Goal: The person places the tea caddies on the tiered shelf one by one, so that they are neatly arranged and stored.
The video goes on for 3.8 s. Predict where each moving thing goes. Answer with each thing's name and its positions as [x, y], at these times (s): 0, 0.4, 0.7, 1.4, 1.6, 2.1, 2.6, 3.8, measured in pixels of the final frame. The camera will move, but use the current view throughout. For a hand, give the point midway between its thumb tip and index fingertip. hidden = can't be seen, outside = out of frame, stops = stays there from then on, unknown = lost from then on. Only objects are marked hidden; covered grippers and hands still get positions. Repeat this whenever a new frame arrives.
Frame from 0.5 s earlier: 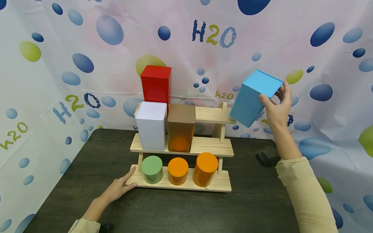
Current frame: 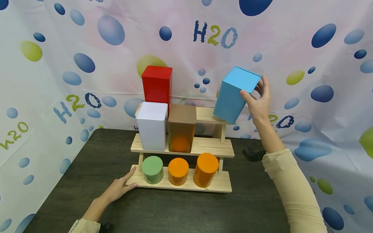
light blue rectangular tea caddy: [235, 95] [220, 97] [212, 98] [209, 97] [209, 97] [204, 95] [197, 93] [185, 92]
right hand: [252, 82] [234, 83] [225, 84] [220, 84] [219, 85] [213, 83] [205, 82] [194, 81]

